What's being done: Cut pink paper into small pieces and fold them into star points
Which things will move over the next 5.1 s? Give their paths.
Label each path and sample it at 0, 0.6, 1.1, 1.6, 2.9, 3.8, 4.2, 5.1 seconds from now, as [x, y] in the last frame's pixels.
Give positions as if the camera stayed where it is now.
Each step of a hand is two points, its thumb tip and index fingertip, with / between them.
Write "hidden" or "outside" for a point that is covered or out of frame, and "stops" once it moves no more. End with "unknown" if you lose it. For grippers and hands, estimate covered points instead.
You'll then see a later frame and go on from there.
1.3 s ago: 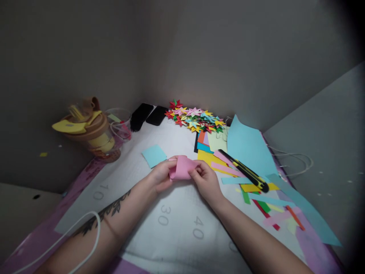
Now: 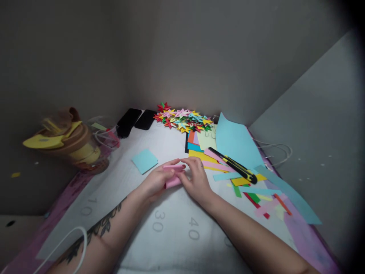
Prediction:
folded pink paper: [173, 176] [179, 166] [180, 164] [178, 169] [179, 163] [177, 168] [176, 169] [180, 164]
left hand: [180, 172]/[182, 161] [181, 170]/[181, 163] [175, 169]/[178, 167] [173, 168]/[177, 167] [171, 168]/[172, 172] [170, 167]/[172, 166] [171, 168]/[171, 169] [176, 165]/[171, 168]
right hand: [181, 172]/[179, 161] [187, 163]/[187, 165] [186, 165]/[183, 162] [188, 164]/[185, 167] [187, 163]/[190, 169] [184, 169]/[178, 158] [181, 168]/[176, 163] [188, 160]/[191, 157]

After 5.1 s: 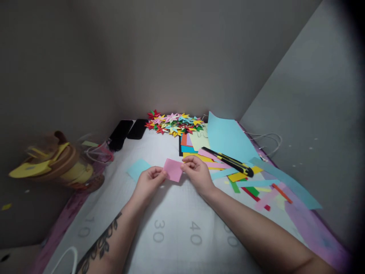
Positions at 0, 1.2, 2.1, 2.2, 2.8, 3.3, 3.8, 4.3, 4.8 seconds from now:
folded pink paper: [173, 170] [169, 191] [167, 185] [166, 181] [167, 182] stops
left hand: [169, 171]/[166, 175] [173, 178]/[169, 182] [166, 171]/[164, 176] [164, 169]/[162, 174] [165, 170]/[162, 175] [164, 169]/[161, 174] [166, 170]/[164, 174] [165, 171]/[167, 172] [166, 171]/[167, 174]
right hand: [181, 164]/[183, 161] [173, 179]/[174, 168] [176, 175]/[178, 169] [175, 176]/[177, 171] [175, 175]/[176, 174] [176, 176]/[175, 174] [177, 173]/[179, 176] [176, 173]/[179, 175] [175, 174]/[175, 174]

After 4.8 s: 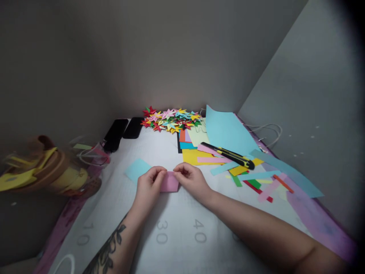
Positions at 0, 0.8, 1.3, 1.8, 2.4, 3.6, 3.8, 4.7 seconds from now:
folded pink paper: [169, 182] [170, 188] [168, 187] [169, 173] [167, 174] [175, 181] [176, 185] [173, 183]
left hand: [165, 171]/[167, 173] [167, 175]/[170, 179] [164, 173]/[166, 178] [165, 172]/[162, 176] [160, 169]/[159, 169] [165, 181]/[166, 188] [174, 188]/[171, 176] [178, 190]/[174, 177]
right hand: [175, 173]/[175, 172] [173, 177]/[173, 183] [173, 177]/[172, 177] [176, 170]/[180, 173] [176, 173]/[181, 177] [180, 170]/[182, 175] [178, 174]/[177, 178] [181, 181]/[177, 182]

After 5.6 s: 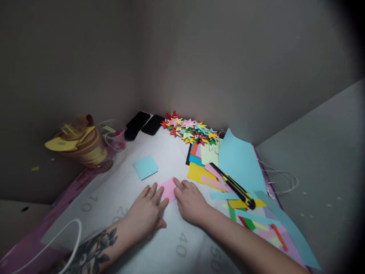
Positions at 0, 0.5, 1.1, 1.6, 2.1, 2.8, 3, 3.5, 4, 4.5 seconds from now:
folded pink paper: [168, 190] [169, 191] [172, 192] [177, 188] [171, 183] [175, 187] [176, 195] [178, 187] stops
black and yellow utility knife: [234, 186] [234, 186] [231, 185] [213, 193] [209, 197] [210, 203] [210, 202] [208, 197] [206, 200] [207, 204]
left hand: [163, 226]/[167, 200] [158, 234]/[169, 201] [164, 207]/[167, 188] [179, 194]/[173, 168] [176, 186]/[163, 166] [178, 190]/[171, 173] [175, 200]/[179, 185] [179, 193]/[174, 192] [180, 183]/[178, 182] [180, 181]/[180, 182]
right hand: [179, 200]/[176, 195] [183, 208]/[178, 199] [229, 183]/[229, 174] [212, 196]/[209, 183] [210, 201]/[205, 189] [206, 203]/[199, 191] [206, 203]/[198, 191] [205, 198]/[194, 188] [200, 201]/[190, 191] [202, 205]/[192, 194]

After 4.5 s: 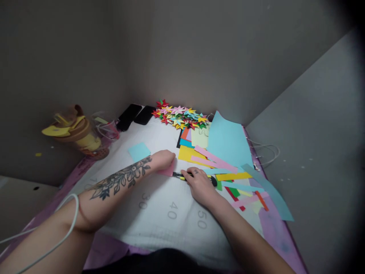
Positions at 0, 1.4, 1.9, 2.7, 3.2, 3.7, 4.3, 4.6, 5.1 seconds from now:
black and yellow utility knife: [194, 178] [191, 189] [185, 194] [175, 196] [202, 165] [198, 170] [197, 173] stops
left hand: [170, 162]/[171, 163] [165, 176]/[168, 169] [172, 169]/[172, 163] [167, 164]/[168, 163] [163, 162]/[164, 160] [161, 171]/[159, 174] [154, 164]/[158, 166] stops
right hand: [190, 179]/[181, 171] [188, 190]/[181, 177] [179, 192]/[176, 179] [180, 194]/[168, 191] [202, 168]/[196, 156] [197, 172]/[189, 162] [197, 175]/[187, 168] stops

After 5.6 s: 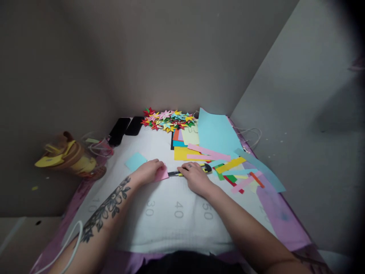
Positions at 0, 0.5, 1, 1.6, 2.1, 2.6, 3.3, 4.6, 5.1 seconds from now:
folded pink paper: [161, 174] [162, 175] [162, 175] [161, 175] [162, 176] [162, 175] [162, 176] [164, 166] [162, 155]
black and yellow utility knife: [189, 171] [192, 174] [194, 171] [192, 172] [185, 172] [189, 179] [183, 185] [200, 155] [199, 152]
left hand: [156, 172]/[163, 170] [161, 169]/[163, 171] [161, 169]/[162, 171] [161, 169]/[162, 171] [164, 169]/[163, 170] [164, 168]/[163, 169] [164, 168]/[163, 169] [163, 164]/[161, 162] [164, 152]/[161, 151]
right hand: [188, 175]/[177, 170] [192, 175]/[181, 171] [194, 172]/[184, 169] [192, 174]/[183, 170] [182, 177]/[172, 171] [185, 181]/[175, 175] [179, 189]/[172, 180] [191, 154]/[186, 147] [166, 158]/[168, 159]

